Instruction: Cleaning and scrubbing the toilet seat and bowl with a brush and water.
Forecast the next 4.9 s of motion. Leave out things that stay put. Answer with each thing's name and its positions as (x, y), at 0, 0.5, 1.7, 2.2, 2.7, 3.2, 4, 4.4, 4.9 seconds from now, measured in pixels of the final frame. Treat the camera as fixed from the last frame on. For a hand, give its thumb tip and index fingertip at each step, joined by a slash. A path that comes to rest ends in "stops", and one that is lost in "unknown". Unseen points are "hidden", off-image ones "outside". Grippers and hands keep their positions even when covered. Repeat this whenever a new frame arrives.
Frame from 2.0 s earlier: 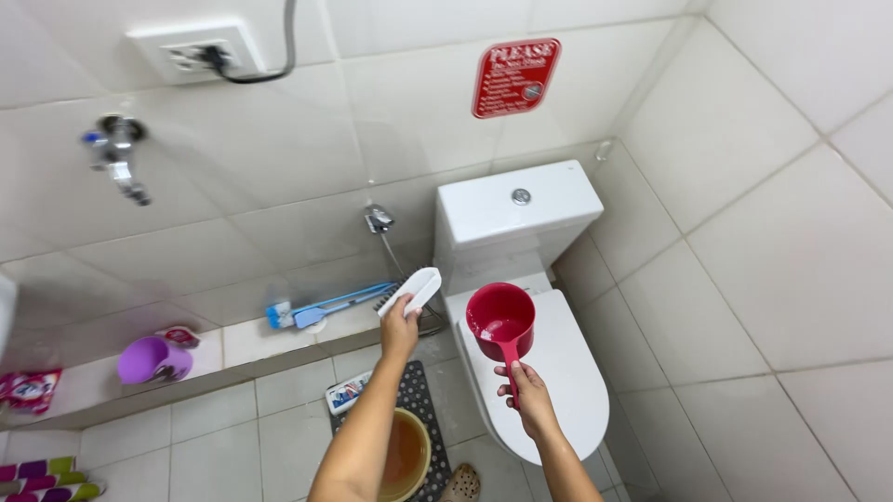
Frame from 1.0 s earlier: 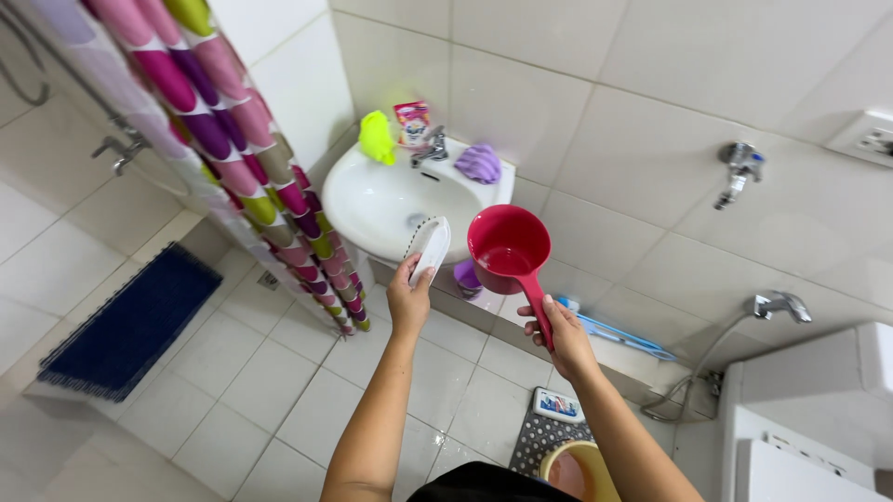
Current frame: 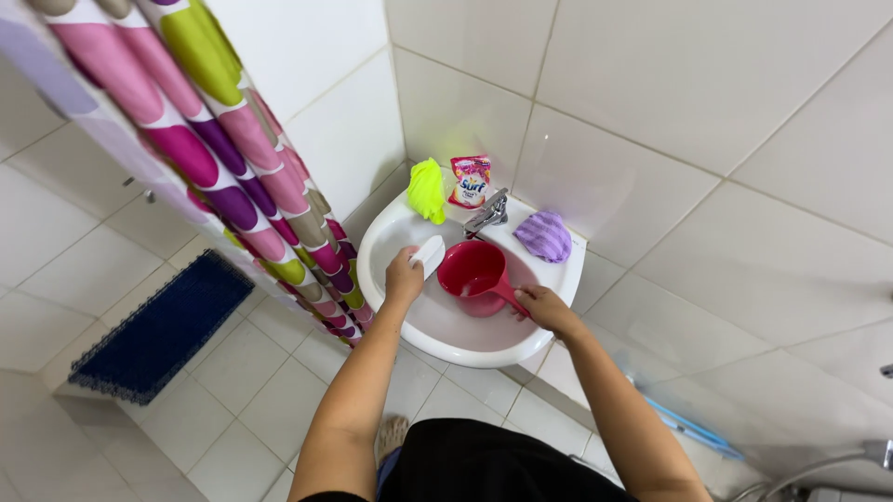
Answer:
red plastic water dipper: (474, 276) (432, 219) (486, 129) (486, 129) (486, 129) (474, 150) (481, 163) (481, 163) (491, 208)
white scrub brush: (428, 257) (392, 158) (442, 62) stops
left hand: (419, 261)/(415, 247) (407, 209)/(412, 202) (486, 184)/(489, 187) (472, 181)/(474, 174) (475, 179)/(483, 177) (473, 177)/(476, 170) (474, 192)/(480, 198) (500, 193)/(504, 196) (487, 209)/(484, 200)
right hand: (516, 291)/(509, 294) (492, 258)/(487, 255) (490, 197)/(488, 194) (478, 196)/(478, 192) (474, 187)/(470, 189) (463, 242)/(468, 245) (480, 201)/(480, 199) (517, 200)/(521, 199) (533, 197)/(546, 181)

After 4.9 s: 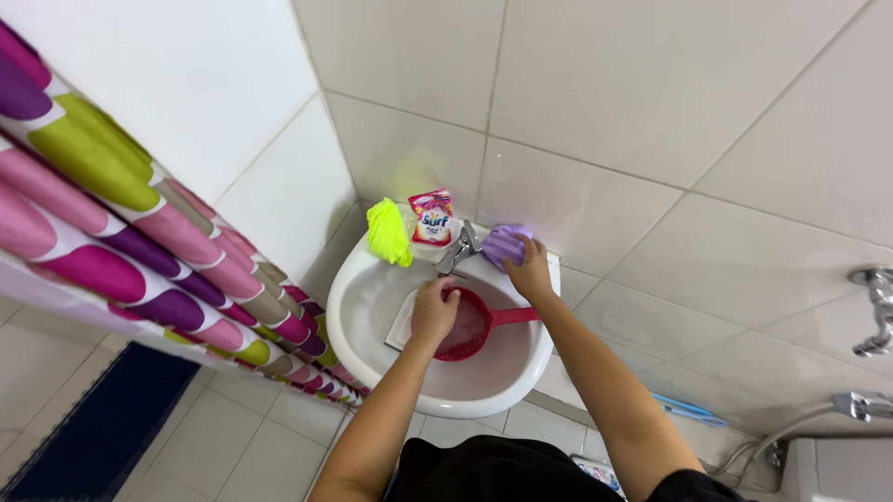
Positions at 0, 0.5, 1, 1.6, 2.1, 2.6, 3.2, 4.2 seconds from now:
red plastic water dipper: (462, 323) (452, 312) (459, 305) (461, 284) (425, 286) (436, 295) (436, 295) (458, 309)
white scrub brush: (403, 321) (403, 321) (420, 278) (410, 264) (412, 178) (424, 189) stops
left hand: (456, 291)/(451, 280) (423, 308)/(422, 303) (433, 301)/(433, 298) (418, 289)/(417, 259) (415, 216)/(409, 193) (429, 284)/(435, 284) (452, 280)/(457, 289) (427, 315)/(442, 303)
right hand: (504, 262)/(513, 240) (453, 312)/(451, 308) (437, 290)/(451, 290) (433, 311)/(443, 315) (403, 296)/(400, 294) (438, 275)/(429, 278) (448, 281)/(433, 283) (451, 290)/(461, 287)

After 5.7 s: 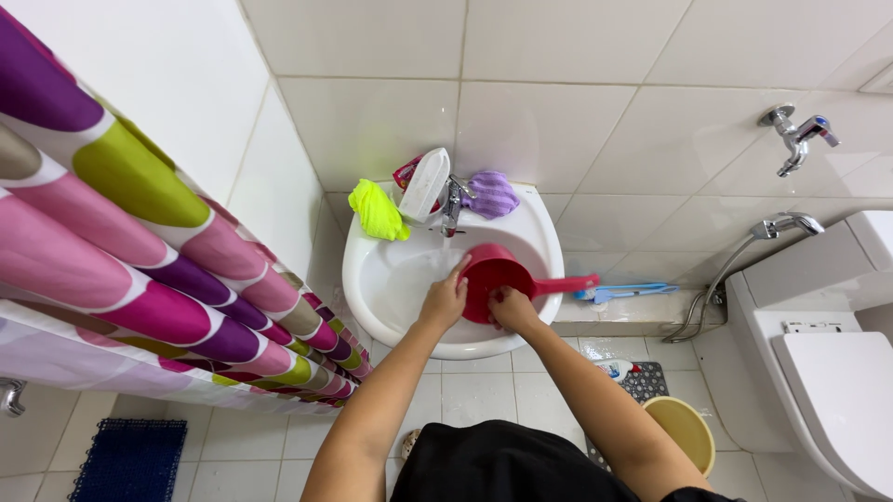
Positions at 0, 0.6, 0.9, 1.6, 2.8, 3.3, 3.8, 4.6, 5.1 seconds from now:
red plastic water dipper: (495, 282) (461, 276) (455, 276) (455, 276) (477, 282) (469, 267) (464, 283) (434, 274) (434, 274)
left hand: (467, 281)/(472, 252) (425, 260)/(421, 249) (447, 267)/(453, 268) (475, 249)/(479, 253) (457, 289)/(466, 258) (443, 302)/(469, 278) (441, 289)/(453, 265) (409, 262)/(405, 247) (433, 276)/(433, 261)
right hand: (491, 301)/(492, 299) (455, 273)/(452, 276) (447, 266)/(445, 267) (483, 254)/(458, 256) (483, 296)/(484, 299) (472, 308)/(476, 298) (468, 308)/(476, 315) (461, 299)/(459, 291) (461, 311)/(462, 299)

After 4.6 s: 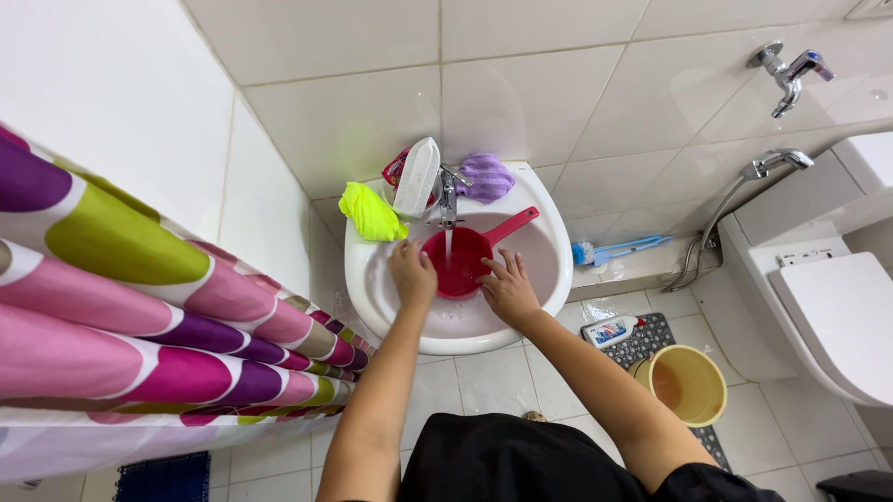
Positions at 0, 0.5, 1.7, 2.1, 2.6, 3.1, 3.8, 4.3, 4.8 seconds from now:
red plastic water dipper: (458, 262) (458, 262) (458, 262) (458, 262) (478, 256) (469, 257) stops
left hand: (424, 254)/(419, 238) (452, 267)/(451, 252) (441, 285)/(444, 259) (439, 277)/(432, 256) (439, 278)/(437, 252) (438, 276)/(441, 267) stops
right hand: (482, 290)/(478, 282) (483, 302)/(482, 290) (497, 227)/(486, 196) (502, 281)/(512, 258) (525, 279)/(513, 256) (518, 281)/(513, 256) (516, 288)/(516, 261) stops

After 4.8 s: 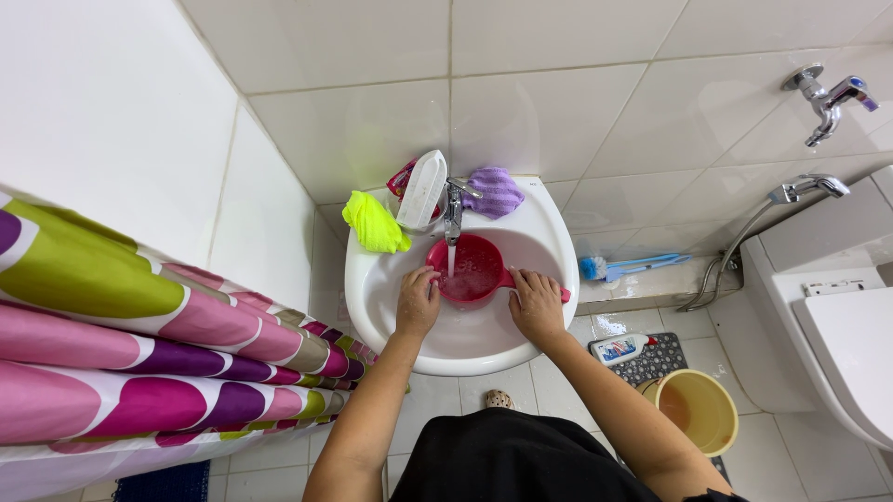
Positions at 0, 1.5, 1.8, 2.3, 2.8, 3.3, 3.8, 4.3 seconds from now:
white scrub brush: (421, 190) (421, 190) (421, 190) (421, 190) (421, 190) (426, 218) (429, 193) (460, 281)
chrome sink faucet lever: (463, 188) (463, 188) (463, 188) (463, 188) (463, 188) (460, 214) (461, 210) (466, 208)
left hand: (435, 284)/(437, 275) (432, 285)/(434, 276) (439, 289)/(444, 276) (439, 287)/(442, 273) (437, 285)/(437, 272) (420, 236)/(405, 216) (424, 213)/(414, 191) (431, 284)/(426, 261)
right hand: (513, 294)/(512, 265) (510, 293)/(500, 269) (505, 288)/(494, 269) (492, 229)/(493, 199) (485, 226)/(483, 196) (475, 227)/(464, 204) (475, 226)/(464, 205) (477, 228)/(469, 213)

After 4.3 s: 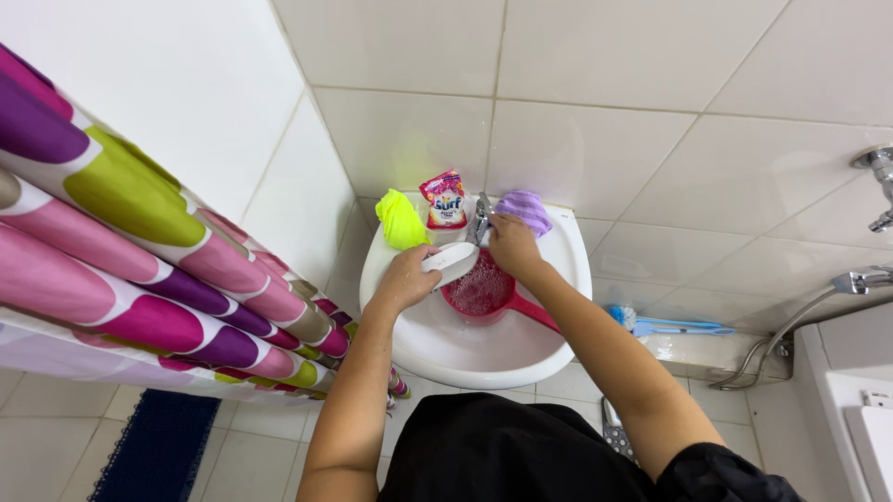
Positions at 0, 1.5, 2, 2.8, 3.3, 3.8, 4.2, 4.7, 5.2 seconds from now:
red plastic water dipper: (479, 287) (607, 336) (825, 478) outside outside outside outside outside outside
white scrub brush: (449, 262) (607, 311) (892, 415) outside outside outside outside outside outside
chrome sink faucet lever: (484, 206) (519, 204) (519, 204) hidden hidden hidden hidden hidden hidden
left hand: (436, 274)/(437, 252) (608, 304)/(613, 277) (812, 400)/(852, 370) outside outside outside outside outside outside
right hand: (496, 232)/(492, 216) (591, 386)/(595, 393) outside outside outside outside outside outside outside

